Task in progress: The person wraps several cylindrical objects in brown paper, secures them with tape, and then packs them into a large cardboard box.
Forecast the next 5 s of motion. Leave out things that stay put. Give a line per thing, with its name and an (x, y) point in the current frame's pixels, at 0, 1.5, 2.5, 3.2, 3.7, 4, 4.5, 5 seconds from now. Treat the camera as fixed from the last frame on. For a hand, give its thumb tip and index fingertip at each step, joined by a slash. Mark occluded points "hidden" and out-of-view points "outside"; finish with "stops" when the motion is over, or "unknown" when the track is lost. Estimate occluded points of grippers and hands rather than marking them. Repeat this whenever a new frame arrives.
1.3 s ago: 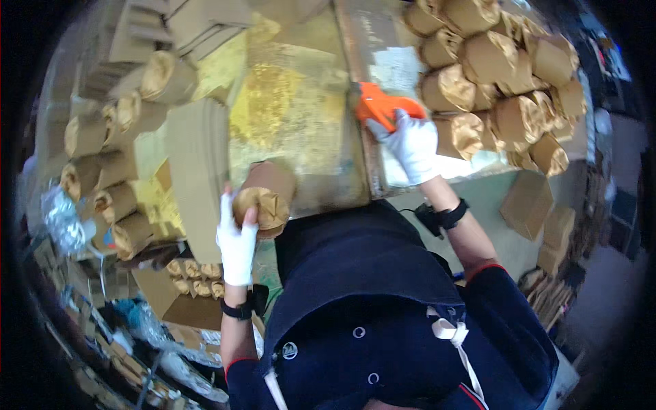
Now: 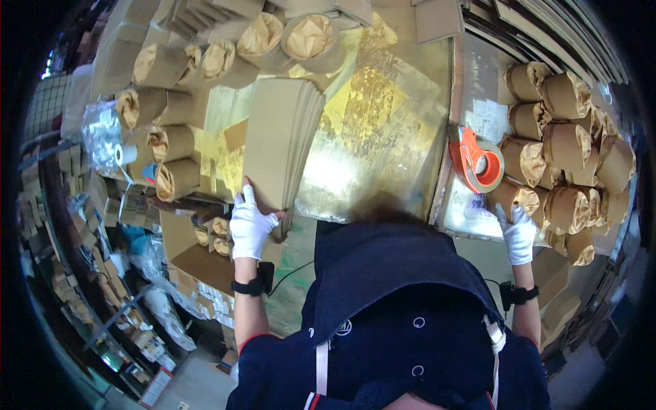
orange tape dispenser: (476, 162) (476, 162) (455, 217) (416, 218) (429, 187) (472, 176) (473, 183) (473, 183)
brown paper-wrapped cylinder: (512, 200) (347, 168) (386, 186) (389, 166) (361, 199) (346, 209) (368, 66) (371, 47)
corrugated paper strip: (272, 149) (337, 155) (386, 187) (389, 166) (361, 202) (352, 203) (380, 72) (371, 56)
corrugated paper strip: hidden (271, 158) (271, 158) (271, 158) (271, 158) (271, 158) (271, 158) (279, 117)
left hand: (282, 217)/(241, 180) (334, 154)/(322, 135) (384, 213)/(376, 162) (392, 187)/(384, 137) (355, 227)/(340, 207) (328, 217)/(315, 188) (344, 72)/(343, 73) (297, 154)/(294, 129)
right hand: (501, 207)/(512, 215) (358, 114)/(366, 125) (471, 223)/(465, 213) (415, 213)/(430, 228) (421, 192)/(447, 192) (460, 189)/(484, 180) (572, 201)/(577, 217) (562, 204)/(568, 216)

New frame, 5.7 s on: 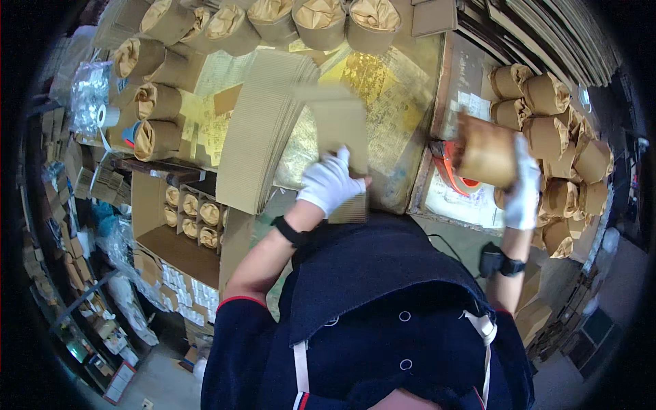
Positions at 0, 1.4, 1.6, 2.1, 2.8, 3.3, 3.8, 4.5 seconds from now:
orange tape dispenser: (451, 169) (451, 169) (451, 169) (429, 178) (436, 165) (395, 154) (405, 169) (444, 137)
brown paper-wrapped cylinder: (486, 152) (358, 135) (364, 137) (370, 148) (365, 129) (356, 132) (360, 131) (332, 180)
corrugated paper strip: (340, 138) (358, 135) (364, 137) (370, 148) (365, 129) (356, 132) (360, 131) (334, 174)
left hand: (363, 181)/(337, 154) (354, 162)/(360, 138) (365, 168)/(362, 129) (369, 181)/(365, 128) (370, 154)/(354, 105) (363, 167)/(348, 110) (373, 140)/(352, 94) (314, 186)/(309, 158)
right hand: (521, 149)/(509, 140) (373, 89)/(360, 98) (445, 143)/(450, 140) (437, 178)/(436, 187) (456, 165)/(446, 166) (407, 142)/(410, 163) (403, 165)/(418, 182) (479, 140)/(485, 142)

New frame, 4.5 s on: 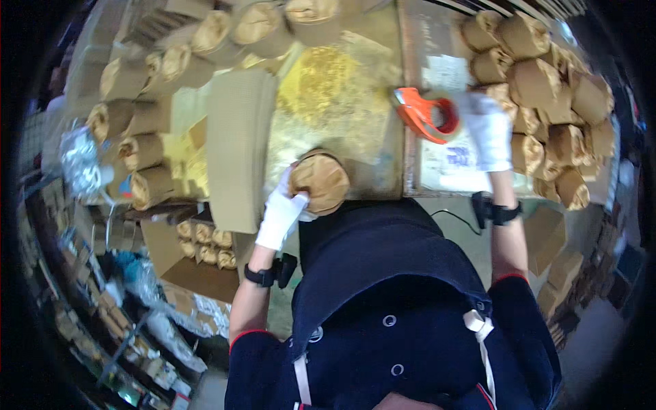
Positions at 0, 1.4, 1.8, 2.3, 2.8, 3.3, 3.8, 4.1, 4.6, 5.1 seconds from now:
orange tape dispenser: (426, 115) (426, 115) (426, 115) (426, 115) (426, 115) (426, 115) (426, 115) (417, 110) (381, 167) (397, 145)
brown paper-wrapped cylinder: (319, 182) (311, 23) stops
brown paper-wrapped cylinder: (535, 84) (549, 88) (395, 132) (415, 147) (335, 152) (297, 134) (315, 147) (331, 144) (336, 147) (329, 119)
corrugated paper strip: (320, 176) (316, 32) stops
corrugated paper strip: (236, 147) (232, 128) (290, 114) (235, 134) (309, 126) (305, 122) (328, 143) (340, 142) (341, 145) (331, 119)
left hand: (302, 194)/(292, 167) (264, 192)/(227, 161) (308, 194)/(275, 160) (251, 191)/(221, 156) (327, 204)/(339, 190) (285, 127)/(271, 117) (327, 172)/(329, 145) (351, 177)/(311, 130) (353, 177)/(328, 130) (341, 149)/(302, 111)
right hand: (461, 101)/(469, 101) (564, 92)/(563, 66) (435, 97)/(423, 92) (449, 120)/(440, 112) (360, 119)/(356, 116) (306, 79)/(308, 90) (317, 85)/(317, 97) (422, 131)/(443, 116) (386, 161)/(405, 168) (414, 149)/(419, 155)

